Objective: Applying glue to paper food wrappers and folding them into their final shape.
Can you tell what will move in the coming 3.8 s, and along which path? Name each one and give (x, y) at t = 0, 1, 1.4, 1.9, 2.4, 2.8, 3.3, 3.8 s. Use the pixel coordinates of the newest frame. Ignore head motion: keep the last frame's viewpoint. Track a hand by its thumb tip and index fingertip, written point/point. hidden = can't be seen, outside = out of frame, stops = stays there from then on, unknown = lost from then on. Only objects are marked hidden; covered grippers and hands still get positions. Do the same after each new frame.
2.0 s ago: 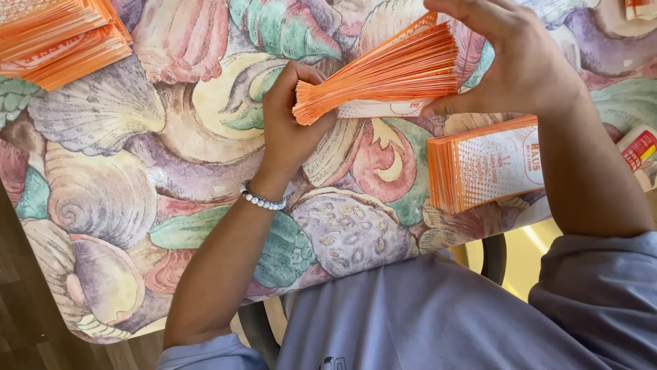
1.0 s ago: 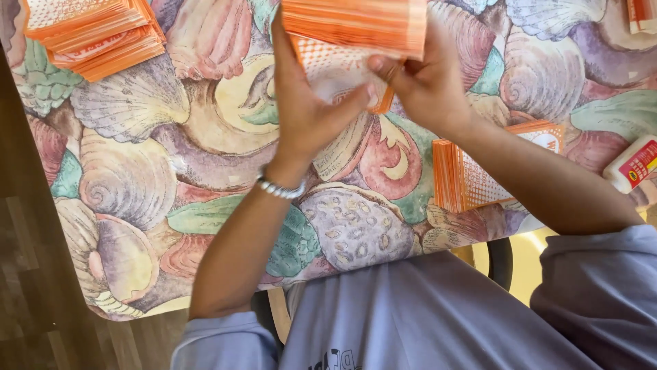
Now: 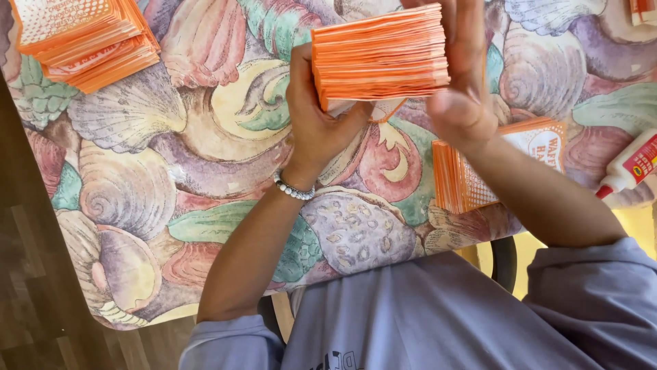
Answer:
thick stack of orange and white wrappers: (380, 62) (385, 79) (373, 71) (409, 95) (410, 94) (409, 85) (396, 91) (401, 97)
left hand: (373, 91)/(337, 53) (382, 97)/(354, 65) (371, 99)/(347, 78) (390, 120)/(383, 83) (383, 106)/(377, 55) (384, 104)/(374, 55) (377, 104)/(372, 52) (404, 117)/(395, 42)
right hand: (432, 102)/outside (404, 109)/(384, 96) (417, 70)/(415, 90) unknown

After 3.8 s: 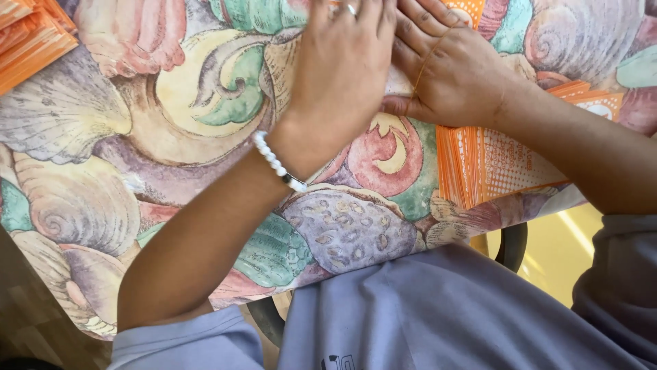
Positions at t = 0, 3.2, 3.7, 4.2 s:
thick stack of orange and white wrappers: (400, 64) hidden hidden (367, 77)

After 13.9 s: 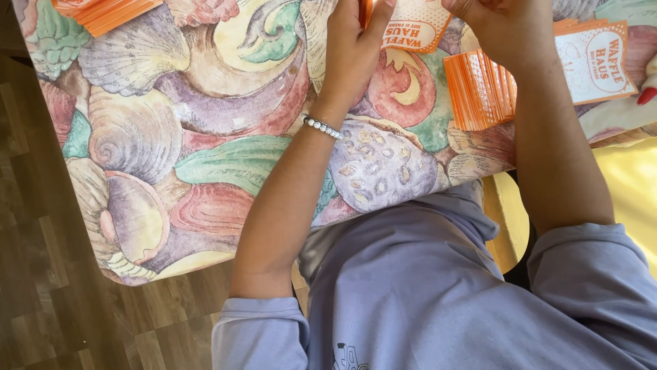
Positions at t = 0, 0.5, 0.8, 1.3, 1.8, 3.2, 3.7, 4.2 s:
thick stack of orange and white wrappers: (409, 18) (412, 9) outside outside outside outside outside outside
left hand: outside/(380, 9) outside unknown

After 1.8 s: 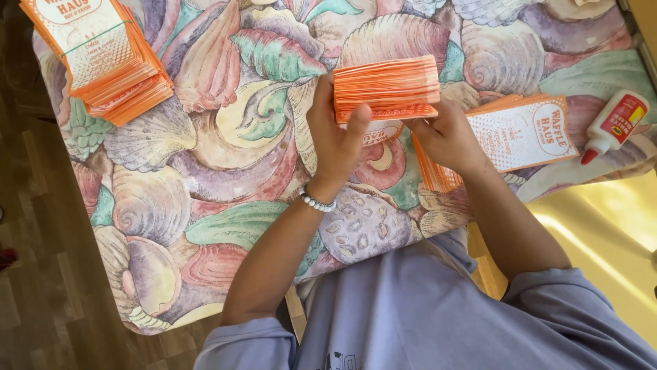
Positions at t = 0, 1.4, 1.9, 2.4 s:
thick stack of orange and white wrappers: (386, 95) (342, 45) (328, 45) (275, 12)
left hand: (365, 113)/(358, 91) (311, 63)/(299, 45) (290, 51)/(285, 14) (286, 40)/(254, 12)
right hand: (401, 111)/(388, 100) (347, 41)/(338, 12) (348, 37)/outside (303, 45)/(294, 11)

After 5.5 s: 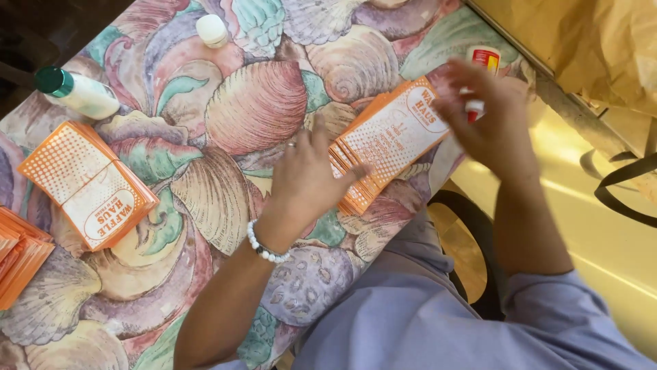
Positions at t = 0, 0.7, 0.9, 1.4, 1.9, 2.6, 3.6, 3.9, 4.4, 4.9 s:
thinner stack of orange and white wrappers: (388, 139) (365, 162) (364, 167) (374, 177) (377, 179) (347, 161) (336, 173) (331, 172) (315, 197) (326, 183)
left hand: (372, 173)/(314, 115) (363, 214)/(329, 121) (356, 213)/(325, 121) (352, 215)/(349, 130) (332, 196)/(337, 152) (320, 174)/(308, 155) (325, 169)/(310, 170) (320, 167)/(305, 163) (303, 159)/(309, 154) (299, 162)/(303, 170)
right hand: (436, 96)/(449, 59) (374, 138)/(413, 87) (375, 139)/(403, 101) (385, 142)/(402, 113) (396, 144)/(428, 135) (378, 164)/(375, 135) (368, 163)/(367, 122) (369, 164)/(369, 119) (375, 195)/(419, 124) (386, 182)/(413, 112)

